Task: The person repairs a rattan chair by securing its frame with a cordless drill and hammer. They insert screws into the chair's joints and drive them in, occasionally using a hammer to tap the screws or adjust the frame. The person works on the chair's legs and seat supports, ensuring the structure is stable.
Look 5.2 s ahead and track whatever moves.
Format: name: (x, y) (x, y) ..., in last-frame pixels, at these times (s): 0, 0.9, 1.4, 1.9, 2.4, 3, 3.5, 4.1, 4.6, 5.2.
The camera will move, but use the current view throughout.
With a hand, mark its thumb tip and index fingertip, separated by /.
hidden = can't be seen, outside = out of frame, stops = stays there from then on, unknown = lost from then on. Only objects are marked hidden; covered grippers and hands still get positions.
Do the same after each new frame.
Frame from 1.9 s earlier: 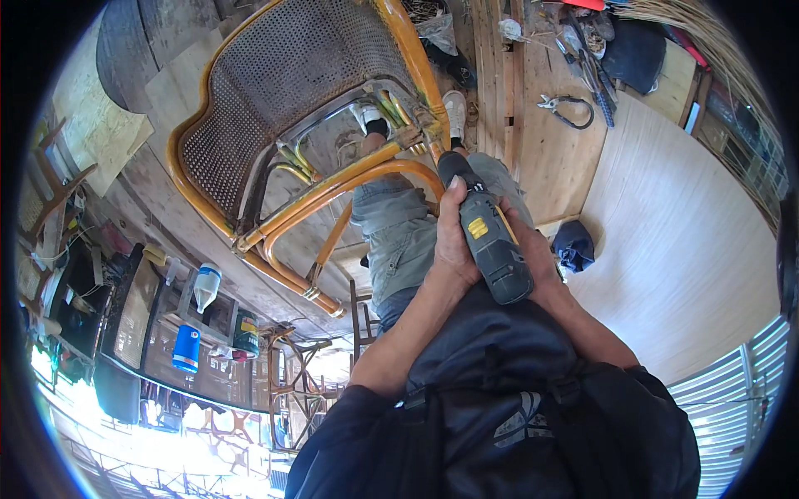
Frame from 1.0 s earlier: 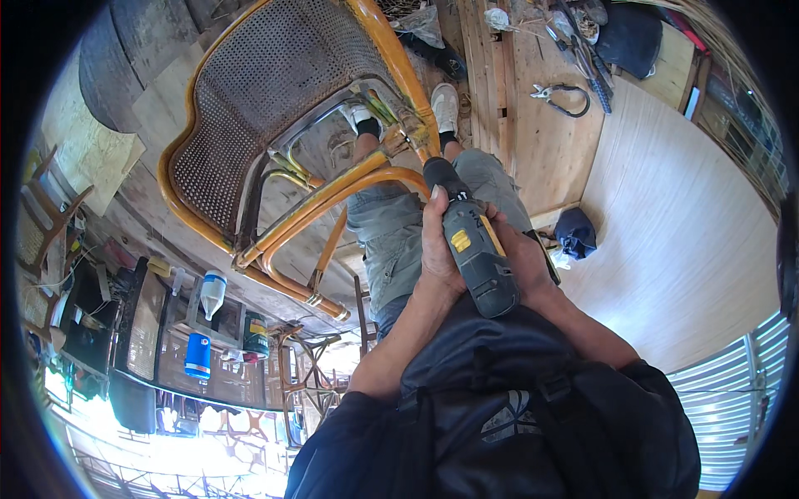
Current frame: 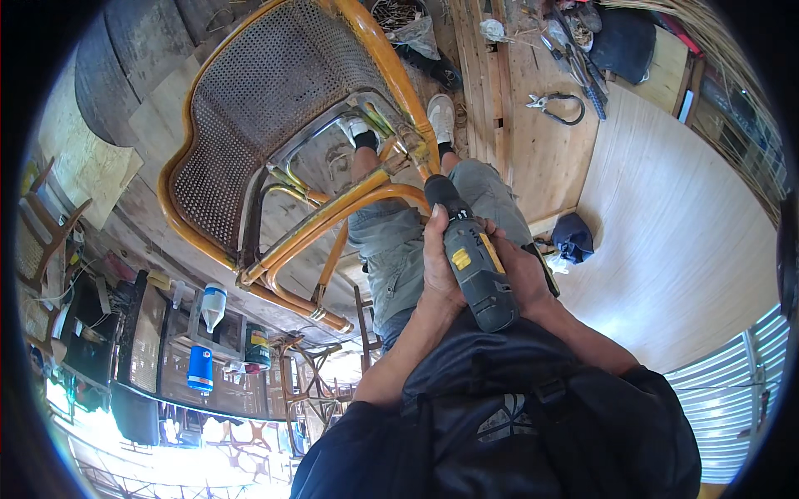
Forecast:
black and yellow cordless drill: (473, 257) (474, 256) (475, 255) (477, 256) (510, 252) (549, 184) (558, 151) (569, 146) stops
left hand: (430, 209)/(482, 224) (430, 207)/(484, 227) (431, 205)/(485, 225) (433, 205)/(485, 225) (484, 215)/(515, 221) (519, 206)/(511, 204) (501, 102)/(492, 94) (513, 146)/(501, 140) (522, 168)/(515, 160) (710, 324)/(730, 315)
right hand: (496, 263)/(491, 243) (491, 265)/(491, 244) (494, 264)/(491, 245) (493, 263)/(492, 242) (513, 269)/(511, 232) (542, 214)/(569, 192) (547, 155)/(570, 164) (539, 108)/(546, 103) (553, 79)/(552, 77) (710, 304)/(735, 316)

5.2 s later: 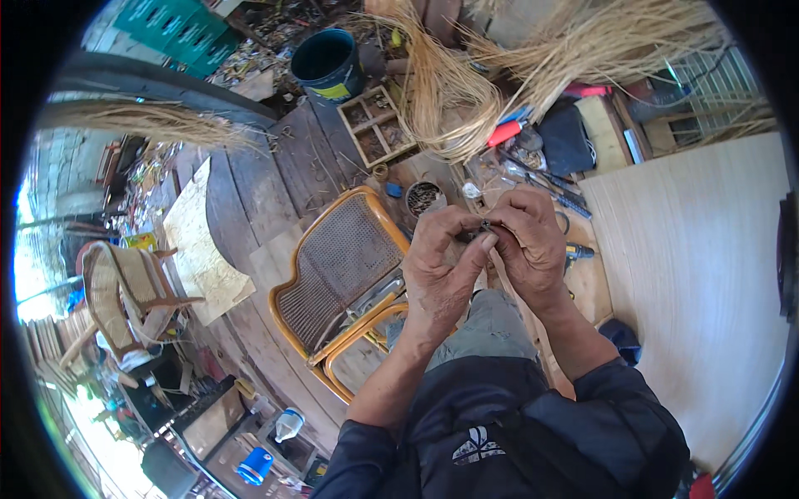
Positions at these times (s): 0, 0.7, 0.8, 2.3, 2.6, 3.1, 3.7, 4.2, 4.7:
orange rattan chair with cane mesh: (350, 289) (350, 289) (350, 289) (367, 284) (365, 284) (366, 285) stops
left hand: (488, 241)/(475, 220) (396, 289)/(402, 291) (399, 295)/(405, 296) (354, 311)/(347, 314) stops
right hand: (487, 234)/(490, 217) (492, 256)/(492, 252) (496, 262)/(496, 260) (427, 211)/(425, 205) (427, 197)/(429, 195) (433, 203)/(433, 200) (419, 198)/(418, 195) (430, 197)/(426, 194) (423, 211)/(421, 208)

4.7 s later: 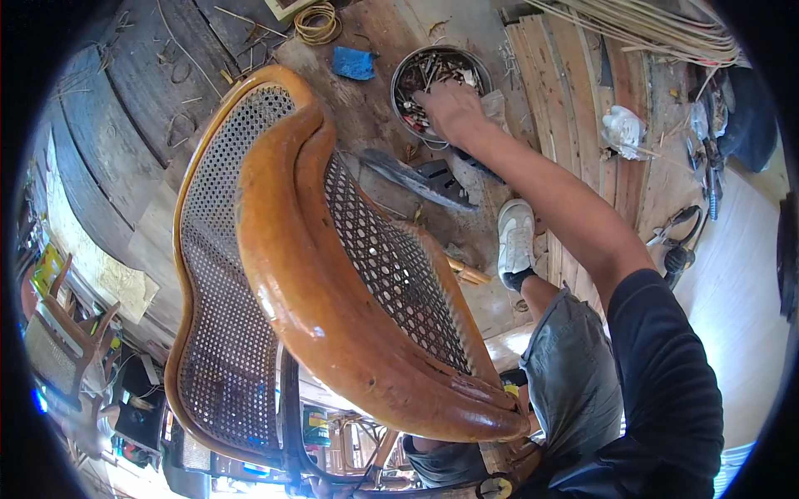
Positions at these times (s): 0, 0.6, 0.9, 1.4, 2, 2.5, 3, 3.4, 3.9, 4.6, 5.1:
hammer with dark wrapped handle: (713, 177) (713, 177) (713, 177) (713, 177) (713, 177) (713, 177) (713, 177) (713, 177) (713, 177) (703, 176) (721, 227)
orange rattan chair with cane mesh: (321, 293) (316, 295) (318, 300) (309, 296) (301, 293) (317, 294) (307, 304) (314, 317) stops
long dark screw: hidden hidden hidden hidden hidden hidden hidden hidden (607, 319) (599, 471) (474, 487)
left hand: (343, 485)/(330, 471) (346, 485)/(336, 472) (346, 488)/(337, 478) (353, 481)/(344, 471) (360, 475)/(353, 467) (356, 489)/(352, 479) outside (657, 167)/(639, 152) (635, 292)/(620, 291) (589, 489)/(586, 477) (469, 495)/(463, 492)
right hand: (434, 110)/(426, 100) (424, 96)/(419, 91) (458, 102)/(452, 95) (424, 90)/(425, 89) (441, 78)/(445, 82) (443, 80)/(438, 84) (495, 210)/(495, 223) (559, 330)/(550, 334) (610, 333)/(604, 320) (692, 177)/(689, 166) (714, 240)/(712, 238)

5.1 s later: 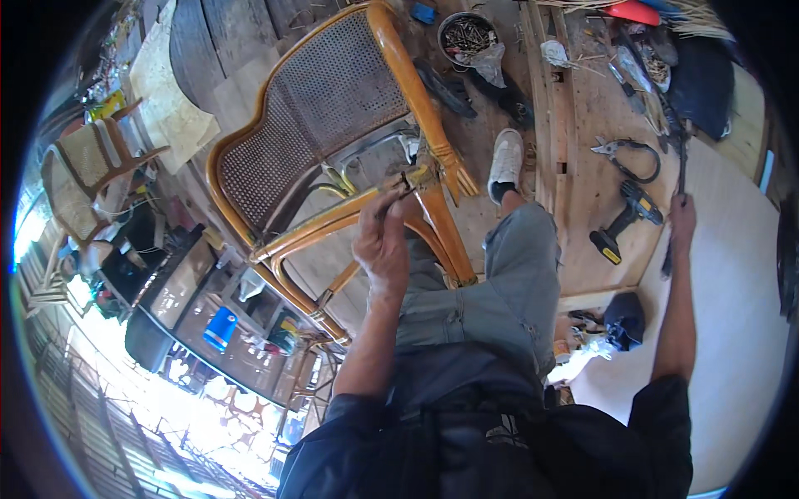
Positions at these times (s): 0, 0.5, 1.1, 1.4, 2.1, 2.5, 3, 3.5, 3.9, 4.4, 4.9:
hammer with dark wrapped handle: (682, 181) (584, 279) (544, 269) (527, 279) (480, 270) (483, 269) (516, 269) (627, 132) (630, 120) (629, 127) (629, 127)
orange rattan chair with cane mesh: (337, 168) (337, 168) (337, 168) (337, 168) (336, 168) (335, 177) (336, 186) (355, 177) (355, 177) (394, 172) (373, 185)
long dark screw: (402, 193) (414, 192) (409, 170) (411, 176) hidden hidden hidden hidden hidden hidden hidden
left hand: (396, 209)/(392, 197) (418, 198)/(414, 190) (405, 178)/(404, 170) (410, 180)/(409, 171) (427, 179)/(426, 170) (429, 181)/(429, 174) (429, 180)/(428, 171) (422, 210)/(403, 190) (428, 204)/(400, 182) (392, 196)/(387, 182) (422, 210)/(397, 184)
right hand: (675, 191)/(677, 196) (580, 291)/(582, 288) (539, 288)/(542, 269) (526, 302)/(528, 270) (490, 283)/(506, 267) (494, 283)/(509, 271) (513, 276)/(526, 266) (617, 134)/(625, 141) (621, 112)/(632, 118) (649, 214)/(656, 212) (615, 208)/(634, 219)

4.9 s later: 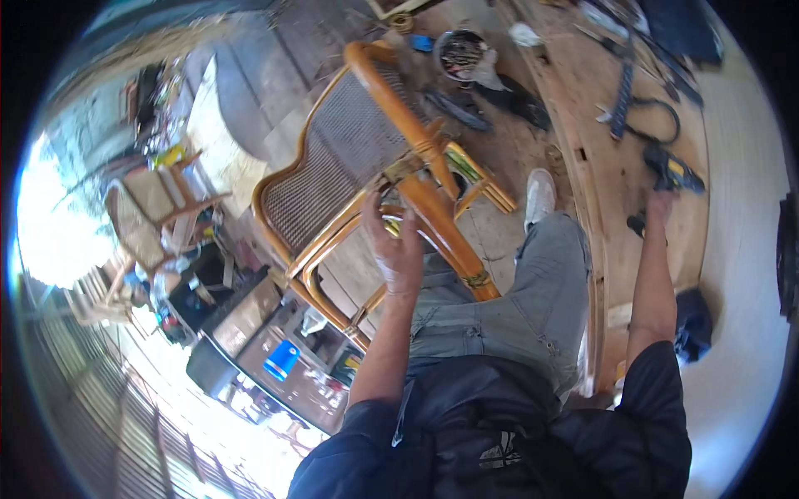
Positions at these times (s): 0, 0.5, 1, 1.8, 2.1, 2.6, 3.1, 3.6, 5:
black and yellow cordless drill: (668, 176) (677, 268) (333, 359) (279, 346) (288, 338) (305, 329) (310, 325) (306, 317) (312, 315)
orange rattan chair with cane mesh: (362, 193) (342, 204) (359, 185) stops
left hand: (413, 211)/(385, 190) (469, 296)/(462, 268) (362, 205)/(505, 234) (334, 240)/(407, 270) (340, 238)/(417, 272) (352, 239)/(413, 278) (343, 236)/(411, 275) (338, 239)/(421, 265) (349, 242)/(406, 277)
right hand: (654, 187)/(678, 195) (665, 270)/(674, 276) (519, 368)/(558, 302) (464, 355)/(468, 269) (442, 356)/(449, 276) (458, 355)/(464, 290) (461, 351)/(466, 295) (459, 342)/(469, 282) (450, 343)/(461, 295)

